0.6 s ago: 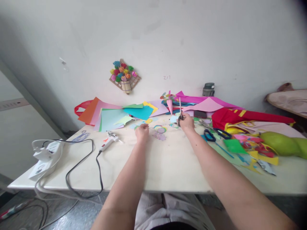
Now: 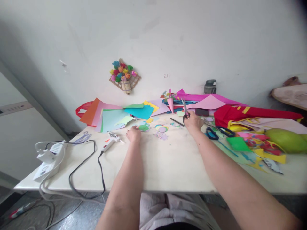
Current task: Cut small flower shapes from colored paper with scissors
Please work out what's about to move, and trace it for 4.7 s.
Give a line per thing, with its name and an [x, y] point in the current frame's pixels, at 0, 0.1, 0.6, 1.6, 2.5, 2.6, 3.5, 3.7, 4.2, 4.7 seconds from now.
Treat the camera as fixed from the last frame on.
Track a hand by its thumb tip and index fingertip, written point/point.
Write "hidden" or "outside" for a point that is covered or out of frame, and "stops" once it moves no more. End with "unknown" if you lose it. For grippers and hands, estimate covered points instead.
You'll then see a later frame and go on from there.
black-handled scissors: [186, 112] [183, 113] [173, 118] [163, 126] [164, 125] [164, 124] [164, 127] stops
light blue paper round: hidden hidden hidden hidden [138, 123] [144, 121] [153, 125] stops
left hand: [139, 130]/[138, 126] [139, 130]/[138, 125] [146, 129]/[142, 126] [138, 128]/[137, 129] [141, 125]/[140, 126] [147, 122]/[145, 125] [155, 124]/[155, 124] stops
right hand: [185, 117]/[187, 113] [182, 118]/[184, 114] [171, 123]/[174, 121] [163, 131]/[164, 128] stops

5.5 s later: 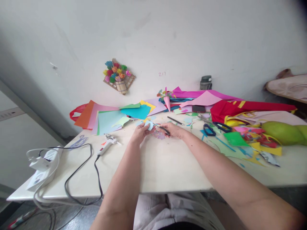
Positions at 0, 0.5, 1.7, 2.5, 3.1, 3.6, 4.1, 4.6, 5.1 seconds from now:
light blue paper round: [149, 126] [148, 126] [156, 128] [148, 122] stops
left hand: [151, 124]/[151, 125] [150, 124]/[151, 125] [158, 129]/[155, 130] [149, 122]/[148, 122] stops
right hand: [157, 130]/[161, 133] [158, 131]/[159, 133] [159, 127]/[160, 122] [154, 127]/[157, 131] stops

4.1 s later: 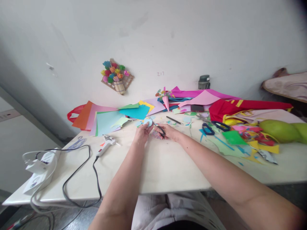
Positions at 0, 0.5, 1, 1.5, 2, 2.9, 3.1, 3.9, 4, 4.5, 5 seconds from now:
left hand: [149, 123]/[148, 121] [148, 122]/[147, 121] [148, 122]/[147, 121] [148, 122]/[146, 121] [147, 122]/[146, 122] [151, 125]/[149, 127] [151, 125]/[149, 127] [151, 126]/[149, 127] [151, 126]/[149, 127] stops

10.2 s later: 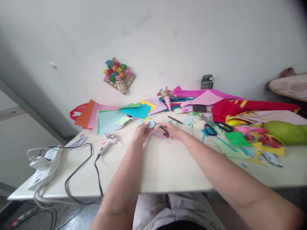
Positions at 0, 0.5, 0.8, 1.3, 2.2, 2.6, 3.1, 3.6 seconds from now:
black-handled scissors: [160, 127] [160, 127] [160, 127] [165, 134] [169, 122] [167, 121] [168, 117] [169, 117]
light blue paper round: [151, 124] [151, 123] [149, 123] [141, 121] [158, 128] stops
small green paper piece: hidden hidden hidden hidden hidden [142, 127] [140, 125] [136, 123]
left hand: [151, 122]/[150, 122] [150, 121]/[150, 121] [148, 121]/[148, 121] [141, 118]/[140, 122] [143, 122]/[143, 120] [135, 128]/[135, 128] [143, 128]/[138, 128] [139, 126]/[136, 128]
right hand: [154, 130]/[160, 132] [154, 130]/[160, 131] [156, 128]/[159, 131] [161, 140]/[165, 141] [161, 124]/[165, 124] [160, 123]/[163, 124] [163, 117]/[166, 118] [164, 119]/[166, 120]

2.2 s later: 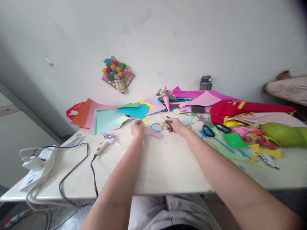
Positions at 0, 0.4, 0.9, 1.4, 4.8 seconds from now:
small green paper piece: hidden [140, 127] [139, 125] [134, 123] [144, 124]
left hand: [141, 123]/[141, 120] [133, 128]/[133, 128] [141, 128]/[136, 129] [137, 126]/[134, 128] [138, 128]/[135, 128]
right hand: [159, 124]/[164, 125] [158, 123]/[161, 124] [161, 117]/[164, 119] stops

